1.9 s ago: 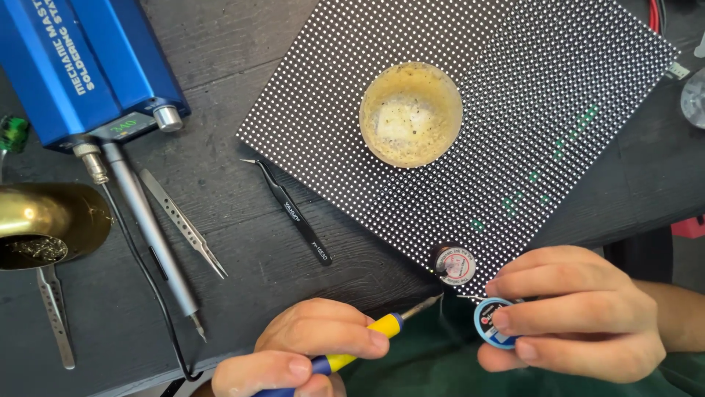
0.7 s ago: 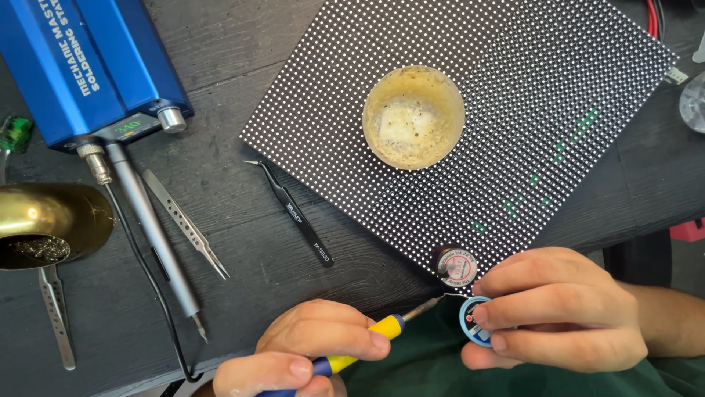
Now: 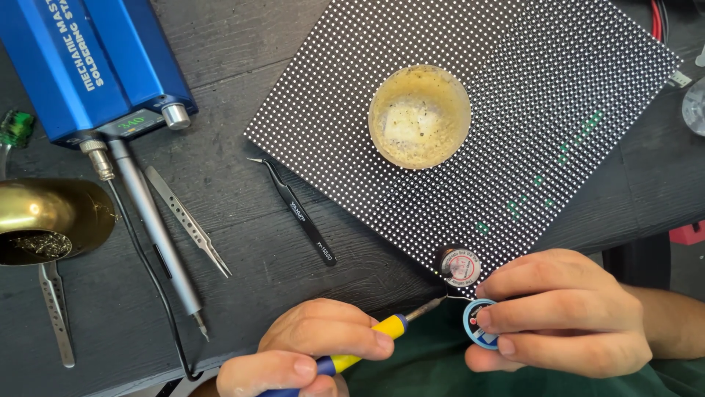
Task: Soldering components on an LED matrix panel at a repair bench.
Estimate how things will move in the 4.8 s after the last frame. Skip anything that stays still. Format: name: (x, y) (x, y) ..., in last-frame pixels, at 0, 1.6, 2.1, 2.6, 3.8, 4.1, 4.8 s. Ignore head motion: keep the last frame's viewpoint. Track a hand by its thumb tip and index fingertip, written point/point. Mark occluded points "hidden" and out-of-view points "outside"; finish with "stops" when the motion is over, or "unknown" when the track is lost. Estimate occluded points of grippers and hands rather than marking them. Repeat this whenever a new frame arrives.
blue and yellow soldering iron: (348, 355) outside outside outside (310, 388) (348, 357) (369, 351)
blue solder wire spool: (486, 322) (578, 124) stops
black curved tweezers: (297, 211) (297, 211) (297, 211) (291, 198) (669, 316) (592, 330) (557, 344)
left hand: (313, 384)/(299, 373) outside outside outside outside/(280, 387) (314, 383)/(304, 366) (330, 375)/(320, 360)

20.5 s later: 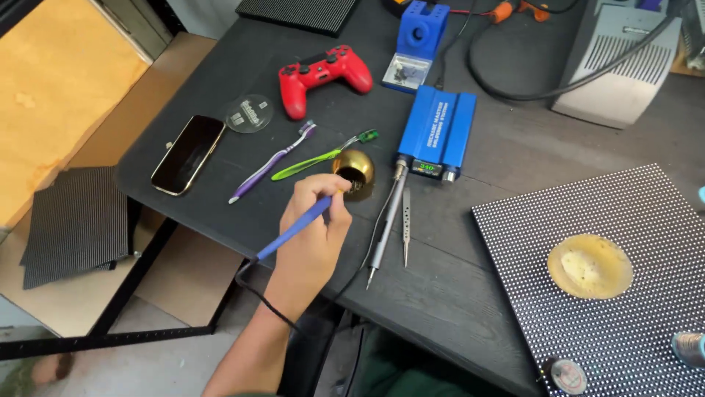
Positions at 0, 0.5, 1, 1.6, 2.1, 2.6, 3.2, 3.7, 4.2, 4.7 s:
blue and yellow soldering iron: (304, 222) (310, 224) (300, 239) (527, 312) (506, 277) (485, 260) (494, 280) stops
black curved tweezers: hidden hidden outside outside (645, 374) (574, 327) (562, 310) (558, 301) (573, 289) (661, 308)
LED matrix panel: (609, 289) (609, 289) (609, 289) (609, 289) (615, 290) (604, 257) (612, 263) stops
small black spool with gray label: (566, 375) (566, 375) (566, 375) (566, 375) (566, 375) (566, 375) (526, 319) (519, 299) (534, 279) (540, 277)
left hand: (332, 199)/(339, 190) (338, 197)/(336, 192) (329, 214)/(341, 204) (526, 332)/(530, 312) (517, 305)/(526, 291) (501, 287)/(507, 270) (498, 287)/(511, 284) stops

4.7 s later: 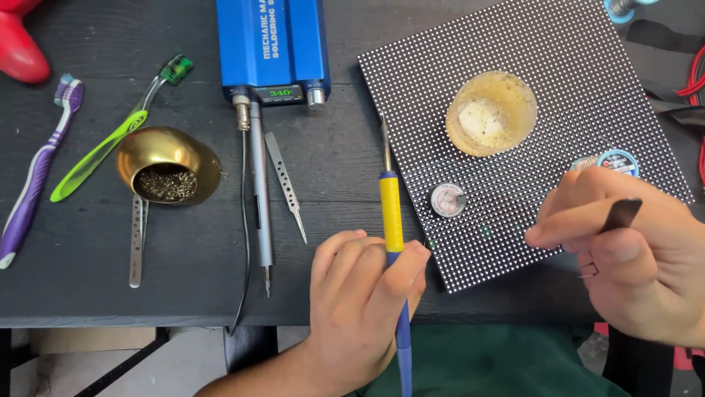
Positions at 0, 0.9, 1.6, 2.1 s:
black curved tweezers: (609, 232) (539, 225) (522, 222) (523, 221)
left hand: (409, 255)/(420, 250) (413, 255)/(427, 255) (420, 251)/(437, 258) (424, 248)/(438, 258)
right hand: (623, 233)/(536, 239) (497, 256)/(488, 228) (482, 249)/(471, 239) (485, 245)/(474, 233)

